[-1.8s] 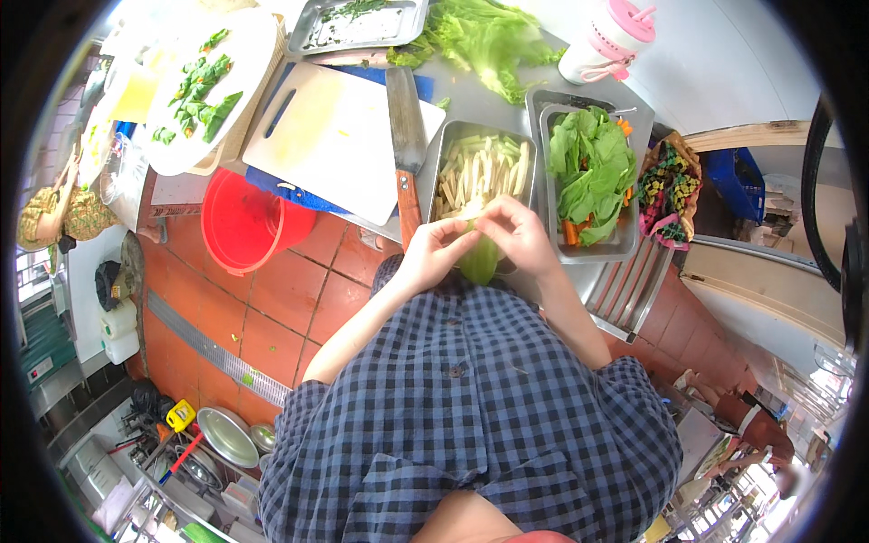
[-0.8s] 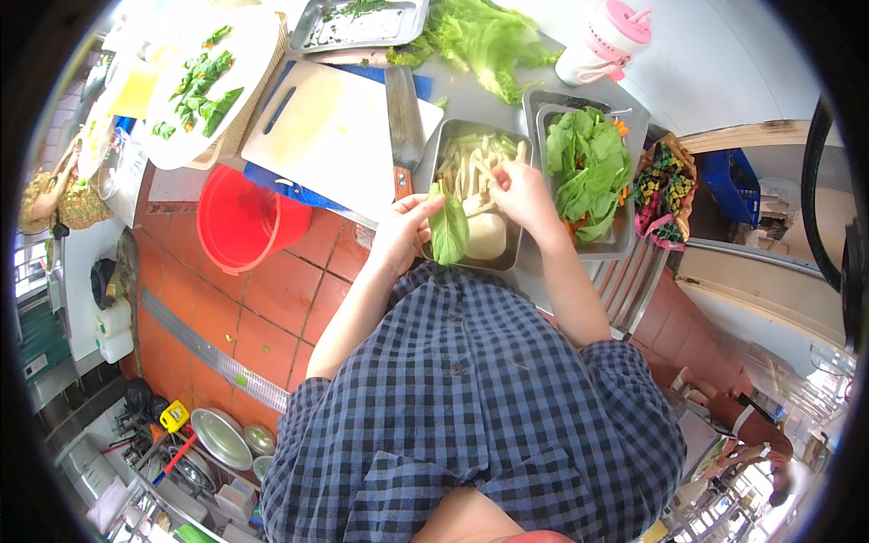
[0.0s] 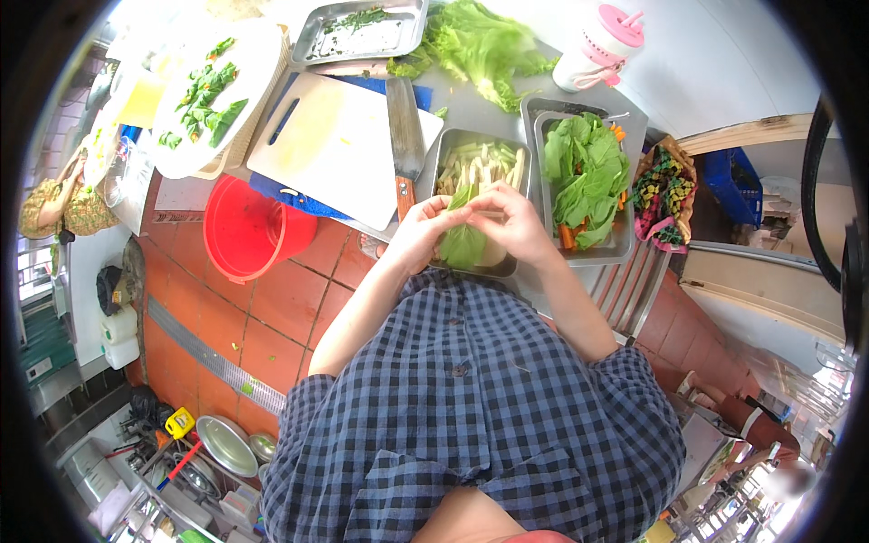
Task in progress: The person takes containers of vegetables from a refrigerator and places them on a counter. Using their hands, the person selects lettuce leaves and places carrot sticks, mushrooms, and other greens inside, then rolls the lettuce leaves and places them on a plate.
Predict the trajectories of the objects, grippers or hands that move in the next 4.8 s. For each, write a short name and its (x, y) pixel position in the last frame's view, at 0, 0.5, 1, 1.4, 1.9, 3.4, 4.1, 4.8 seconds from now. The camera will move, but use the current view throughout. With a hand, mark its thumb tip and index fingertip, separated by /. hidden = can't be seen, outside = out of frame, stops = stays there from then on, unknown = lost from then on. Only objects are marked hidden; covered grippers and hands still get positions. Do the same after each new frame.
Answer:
green lettuce leaf: (463, 236) (463, 234) (453, 221) (450, 218) (454, 246) (459, 222) (441, 215) (451, 201)
pale vegetable stick: (462, 212) (475, 217) (464, 201) (452, 196) (461, 238) (465, 200) (439, 197) (448, 196)
left hand: (457, 204)/(463, 206) (457, 218)/(460, 208) (445, 206)/(446, 199) (438, 202)/(441, 195) (461, 241)/(457, 233) (452, 198)/(455, 195) (430, 198)/(433, 190) (441, 185)/(443, 175)
right hand: (473, 219)/(472, 206) (483, 224)/(478, 215) (482, 157)/(497, 158) (467, 184)/(467, 169) (474, 239)/(476, 233) (468, 204)/(461, 185) (478, 149)/(479, 147) (473, 152)/(475, 151)

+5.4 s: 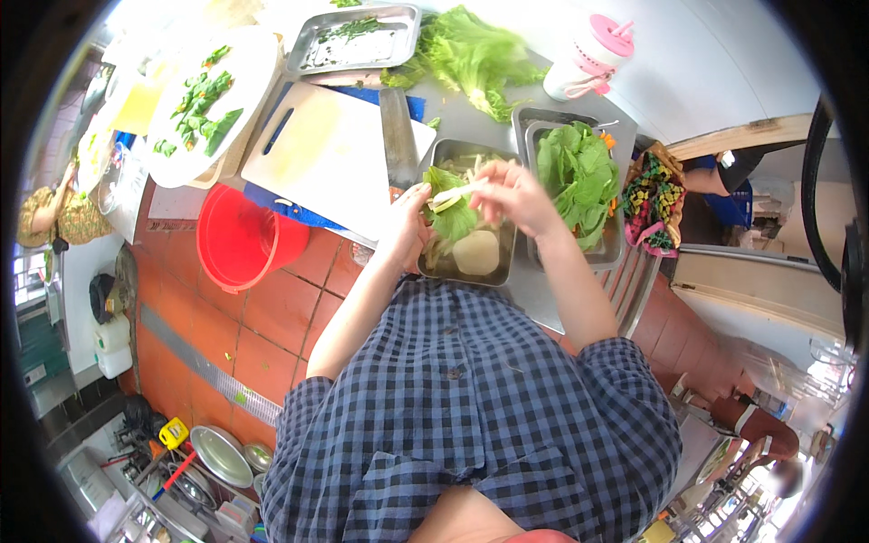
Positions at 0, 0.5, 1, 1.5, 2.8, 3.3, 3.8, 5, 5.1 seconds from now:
green lettuce leaf: (451, 209) (459, 209) (464, 215) (460, 217) (484, 232) (466, 231) (463, 235) (473, 241) (474, 240)
pale vegetable stick: (445, 205) (470, 213) (474, 219) (472, 221) (493, 233) (478, 236) (470, 237) (478, 244) hidden
pale green vegetable stick: (459, 191) (455, 207) (461, 212) (457, 213) hidden hidden hidden hidden hidden
carrot stick: hidden hidden (605, 141) (622, 154) (486, 220) (467, 221) (470, 223) (480, 229) (481, 227)
carrot stick: hidden hidden hidden hidden (620, 156) (621, 164) (607, 142) hidden hidden
left hand: (428, 187)/(434, 184) (459, 210)/(460, 194) (462, 214)/(465, 199) (459, 217)/(462, 203) (481, 233)/(484, 209) (466, 234)/(469, 214) (451, 217)/(461, 215) (465, 233)/(472, 222) (468, 235)/(475, 222)
right hand: (481, 181)/(477, 181) (578, 147)/(578, 144) (608, 152)/(613, 150) (630, 155)/(631, 146) (626, 141)/(632, 146) (619, 146)/(627, 150) (603, 160)/(603, 144) (493, 228)/(491, 208) (483, 232)/(479, 208)

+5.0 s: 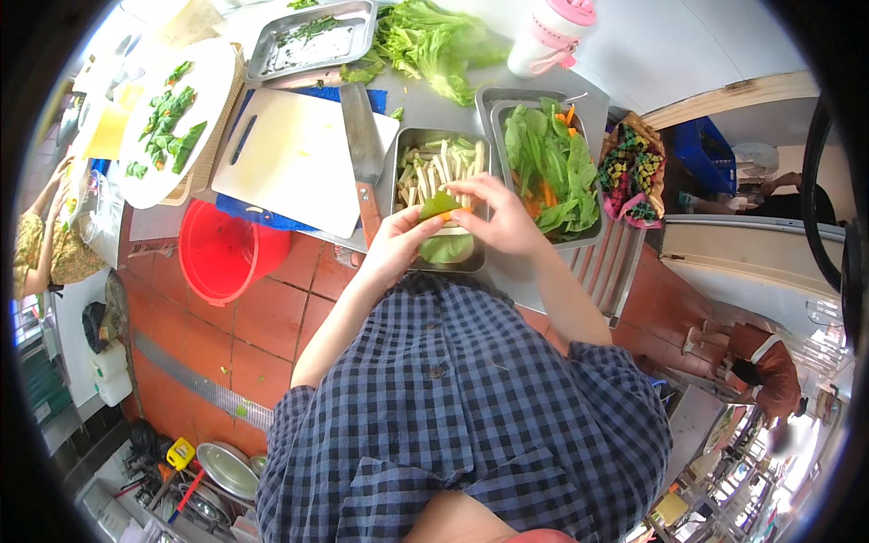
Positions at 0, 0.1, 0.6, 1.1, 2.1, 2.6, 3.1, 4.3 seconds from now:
green lettuce leaf: (444, 228) (445, 227) (444, 231) (447, 217) (452, 230) (456, 257) (439, 279) (324, 275)
left hand: (435, 221)/(442, 209) (438, 223)/(445, 208) (443, 225)/(446, 207) (446, 221)/(443, 199) (454, 241)/(449, 218) (447, 255)/(450, 246) (420, 280)/(425, 268) (305, 286)/(312, 270)
right hand: (462, 213)/(458, 193) (453, 218)/(446, 194) (456, 220)/(445, 209) (460, 210)/(451, 189) (464, 237)/(455, 218) (467, 269)/(463, 253) (535, 210)/(535, 201) (542, 152)/(540, 155)

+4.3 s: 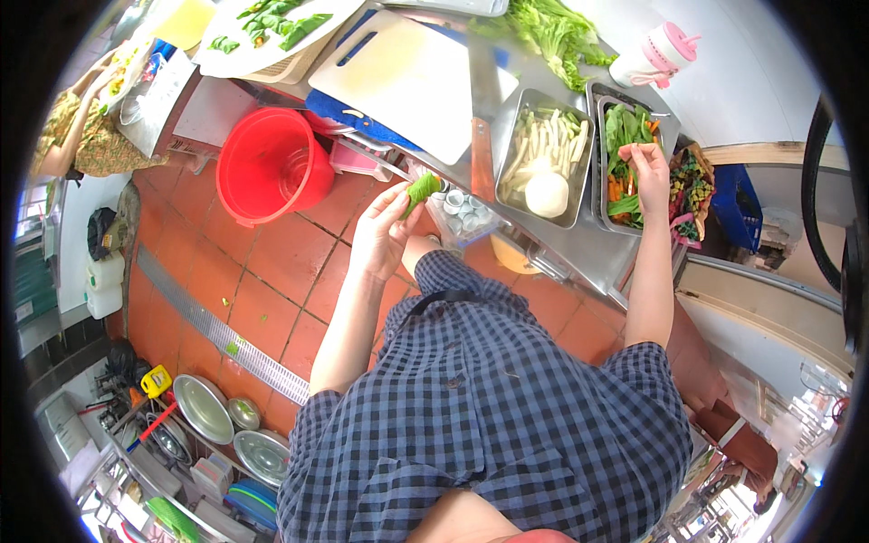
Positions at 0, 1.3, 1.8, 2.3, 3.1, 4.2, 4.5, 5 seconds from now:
green lettuce leaf: (421, 191) (578, 163) (587, 153) (594, 159) (582, 187) (568, 182) (582, 177) (551, 179)
left hand: (399, 196)/(407, 185) (569, 174)/(573, 135) (577, 170)/(590, 142) (580, 168)/(595, 145) (565, 197)/(567, 175) (553, 190)/(554, 179) (558, 174)/(560, 165) (522, 176)/(532, 172)
right hand: (635, 145)/(632, 148) (617, 153)/(613, 148) (587, 157)/(603, 154) (601, 168)/(614, 163) (586, 158)/(595, 154) (577, 186)/(583, 180) (576, 197)/(593, 185) (550, 184)/(573, 152)

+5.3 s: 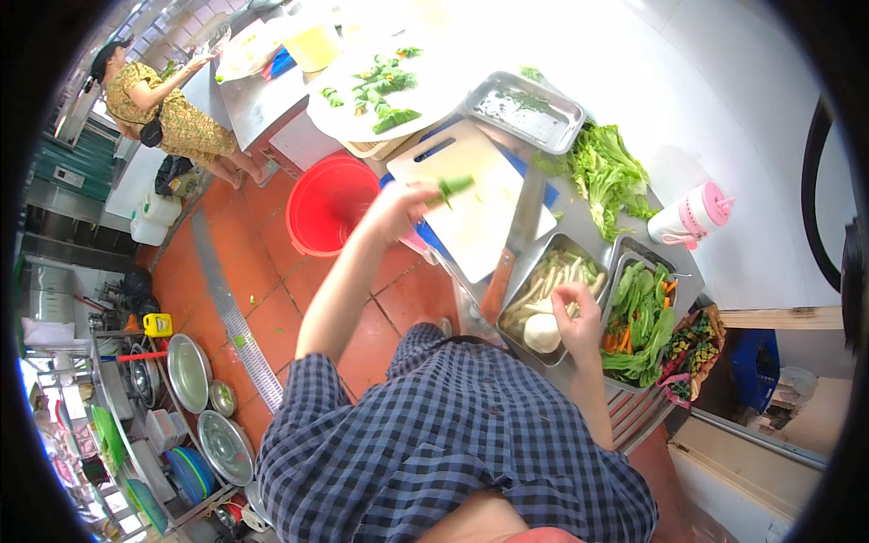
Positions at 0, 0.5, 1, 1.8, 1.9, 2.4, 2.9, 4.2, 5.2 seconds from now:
green lettuce leaf: (451, 189) (422, 100) (416, 101) stops
green lettuce leaf: hidden hidden hidden hidden hidden (640, 308) (587, 281) (522, 312) (533, 311)
left hand: (437, 191)/(446, 186) (408, 93)/(409, 92) (401, 90)/(405, 86) (400, 102)/(409, 88) (391, 103)/(401, 91) (407, 88)/(415, 76) (536, 271)/(557, 257) (532, 310)/(528, 308) (538, 301)/(539, 303)
right hand: (556, 296)/(561, 293) (581, 341)/(583, 338) (595, 374)/(596, 371) (589, 353)/(592, 349) (591, 352)/(594, 349) (629, 316)/(637, 320) (600, 307)/(597, 314) (541, 314)/(540, 308) (550, 302)/(549, 299)

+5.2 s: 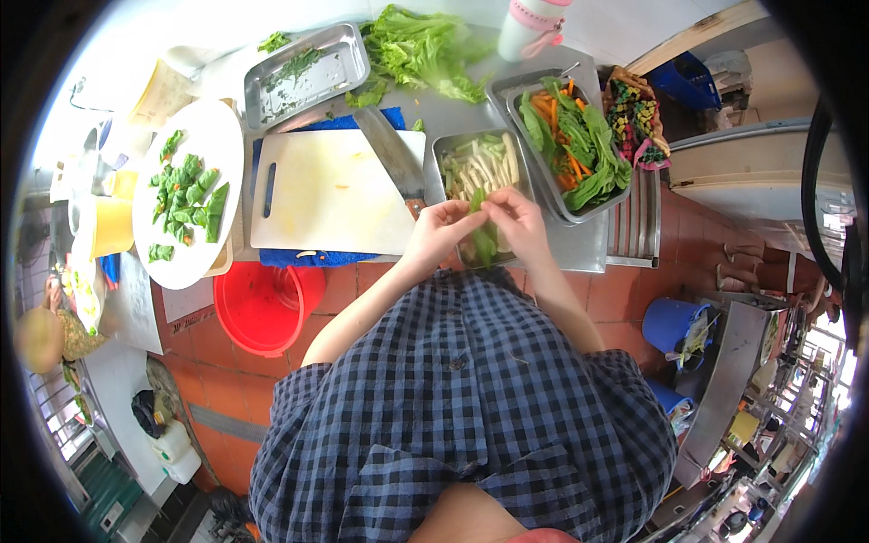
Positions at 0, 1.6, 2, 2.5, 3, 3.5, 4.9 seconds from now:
green lettuce leaf: (482, 228) (405, 249) (405, 243) (435, 228) (445, 233) (419, 234) (424, 222)
pale vegetable stick: hidden hidden (474, 200) (442, 224) (451, 215) (421, 216) (427, 208)
left hand: (479, 217)/(480, 215) (389, 228)/(398, 227) (391, 219)/(401, 218) (443, 220)/(435, 204) (441, 220)/(446, 208) (413, 218)/(419, 206) (420, 213)/(424, 203)
right hand: (489, 207)/(486, 204) (494, 196)/(500, 185) (470, 203)/(474, 195) (466, 212)/(468, 204) (458, 212)/(457, 205) (461, 171)/(465, 164) (476, 165)/(476, 159)

